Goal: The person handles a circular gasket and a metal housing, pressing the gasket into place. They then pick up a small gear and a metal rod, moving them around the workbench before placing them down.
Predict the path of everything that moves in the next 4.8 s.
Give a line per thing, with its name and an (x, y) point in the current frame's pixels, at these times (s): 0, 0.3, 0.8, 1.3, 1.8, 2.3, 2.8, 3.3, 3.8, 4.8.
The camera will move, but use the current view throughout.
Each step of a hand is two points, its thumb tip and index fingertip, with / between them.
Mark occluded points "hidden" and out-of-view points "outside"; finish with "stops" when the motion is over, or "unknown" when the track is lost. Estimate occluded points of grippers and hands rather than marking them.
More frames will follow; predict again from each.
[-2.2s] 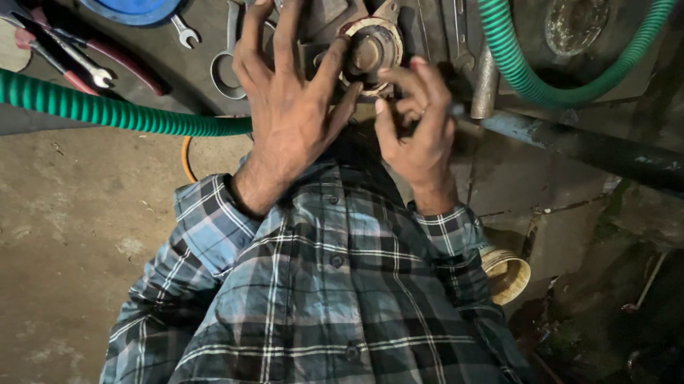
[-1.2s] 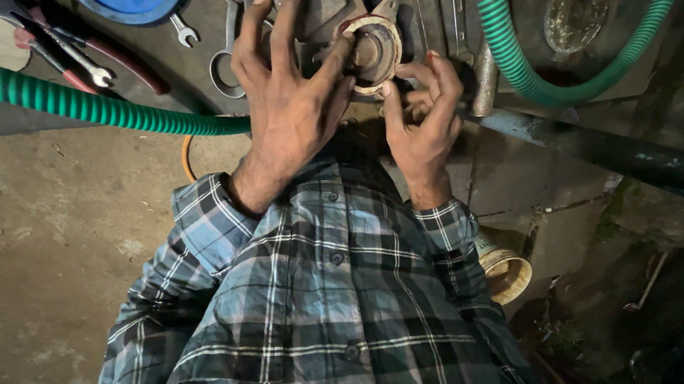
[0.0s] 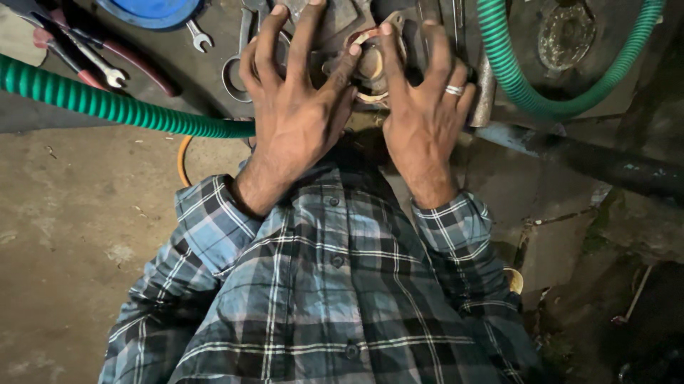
thin circular gasket: (376, 65) (366, 63) (323, 25) (352, 29) (356, 42) (357, 42) (360, 45) (358, 44) (355, 44) (353, 43)
left hand: (344, 93)/(352, 56) (336, 95)/(344, 48) (275, 70)/(271, 22) (307, 70)/(322, 17) (317, 74)/(340, 31) (318, 74)/(339, 36) (319, 71)/(342, 33) (316, 72)/(339, 35) (313, 72)/(337, 34) (294, 79)/(312, 42)
right hand: (409, 91)/(386, 37) (387, 93)/(378, 36) (318, 88)/(340, 27) (388, 52)/outside (404, 59)/(379, 11) (395, 63)/(391, 12) (388, 79)/(368, 18) (402, 76)/(391, 20) (387, 65)/(370, 13) (376, 73)/(353, 40)

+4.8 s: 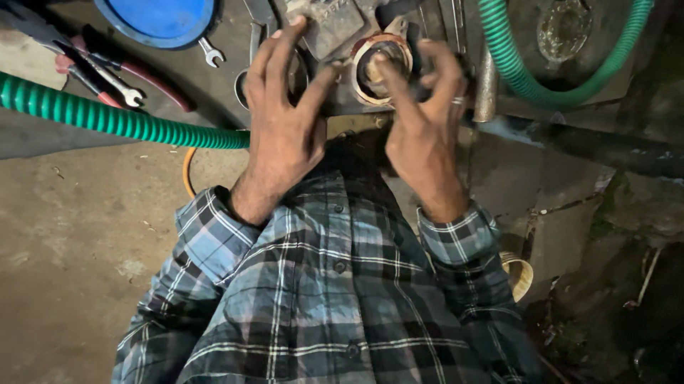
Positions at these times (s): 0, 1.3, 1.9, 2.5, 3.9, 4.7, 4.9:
left hand: (312, 115)/(332, 72) (320, 115)/(344, 89) (316, 112)/(343, 89) (312, 119)/(343, 91) (324, 131)/(351, 111) (323, 129)/(347, 110) (319, 126)/(347, 109)
right hand: (409, 102)/(382, 65) (391, 100)/(352, 62) (392, 91)/(353, 50) (424, 140)/(406, 84) (421, 141)/(395, 97) (409, 134)/(381, 106) (410, 136)/(377, 111)

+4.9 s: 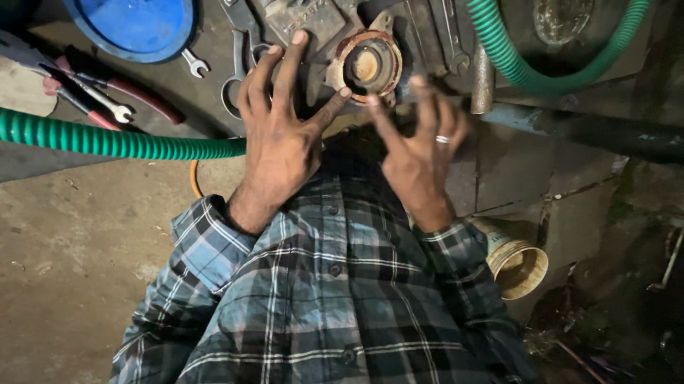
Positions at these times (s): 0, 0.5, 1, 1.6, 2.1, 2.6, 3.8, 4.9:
thin circular gasket: (368, 67) (367, 65) (366, 65) (364, 63) (363, 60) (361, 58) (363, 54) (373, 51)
left hand: (314, 119)/(341, 100) (314, 117)/(342, 98) (307, 123)/(340, 96) (312, 115)/(337, 97) (312, 121)/(338, 94) (305, 120)/(336, 83) (302, 110)/(334, 80) (311, 100)/(338, 67)
right hand: (409, 125)/(373, 100) (424, 113)/(394, 83) (425, 113)/(394, 73) (430, 92)/(402, 56) (423, 82)/(392, 45) (421, 83)/(394, 45) (410, 87)/(384, 73) (398, 109)/(356, 82)

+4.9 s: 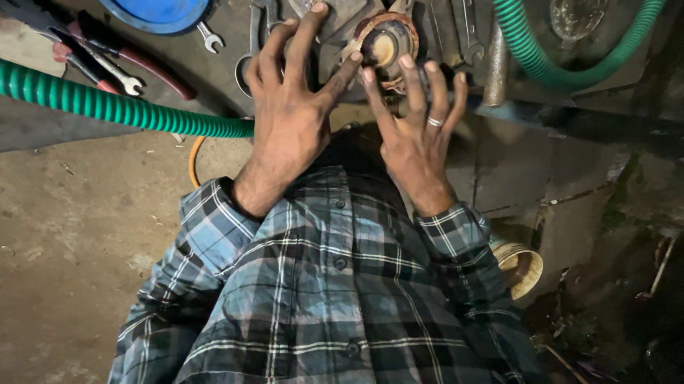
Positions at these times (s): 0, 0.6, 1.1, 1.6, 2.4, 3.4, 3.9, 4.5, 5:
thin circular gasket: (386, 50) (383, 49) (383, 50) (383, 51) (385, 47) (381, 46) (379, 46) (374, 48) (371, 50)
left hand: (323, 96)/(352, 64) (322, 101)/(349, 63) (312, 97)/(349, 63) (311, 97)/(348, 63) (307, 88)/(331, 26) (315, 84)/(331, 28) (320, 81)/(343, 39) (307, 92)/(332, 45) (304, 90)/(330, 54)
right hand: (406, 110)/(367, 80) (415, 110)/(370, 86) (420, 127)/(414, 77) (400, 134)/(391, 86) (389, 99)/(362, 60) (386, 99)/(354, 55) (380, 101)/(352, 59) (407, 75)/(373, 33) (406, 76)/(379, 29)

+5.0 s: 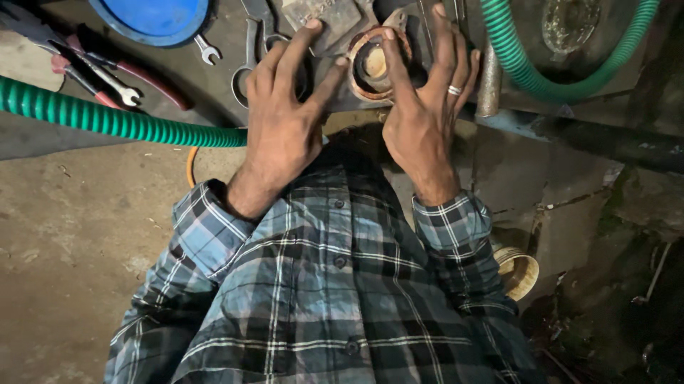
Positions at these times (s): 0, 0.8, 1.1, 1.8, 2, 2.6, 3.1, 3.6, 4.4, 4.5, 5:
left hand: (314, 101)/(341, 67) (316, 107)/(343, 66) (317, 101)/(346, 61) (318, 93)/(349, 56) (316, 99)/(351, 55) (312, 107)/(350, 56) (311, 110)/(343, 80) stops
right hand: (413, 86)/(388, 43) (409, 82)/(380, 40) (411, 79)/(381, 34) (409, 71)/(373, 32) (412, 78)/(366, 37) (431, 80)/(418, 37) (416, 110)/(392, 73) (389, 103)/(380, 82) (388, 105)/(382, 77) (371, 112)/(363, 86) (386, 122)/(385, 100)

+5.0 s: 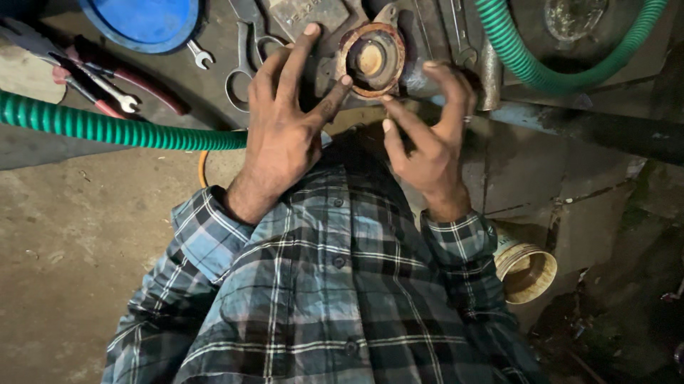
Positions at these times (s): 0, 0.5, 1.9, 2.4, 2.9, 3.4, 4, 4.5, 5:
thin circular gasket: (372, 61) (369, 60) (361, 49) stops
left hand: (318, 115)/(346, 86) (315, 115)/(346, 83) (338, 49)/(354, 21) (354, 67)/(358, 28) (344, 59)/(357, 28) (338, 55)/(352, 33) (337, 52)/(356, 25) (342, 53)/(359, 22) (350, 81)/(351, 29)
right hand: (389, 123)/(386, 101) (357, 135)/(364, 98) (365, 83)/(384, 35) (374, 91)/(393, 43) (374, 106)/(393, 61) (372, 115)/(388, 76) (385, 120)/(407, 70) (377, 119)/(399, 73) (377, 116)/(396, 65)

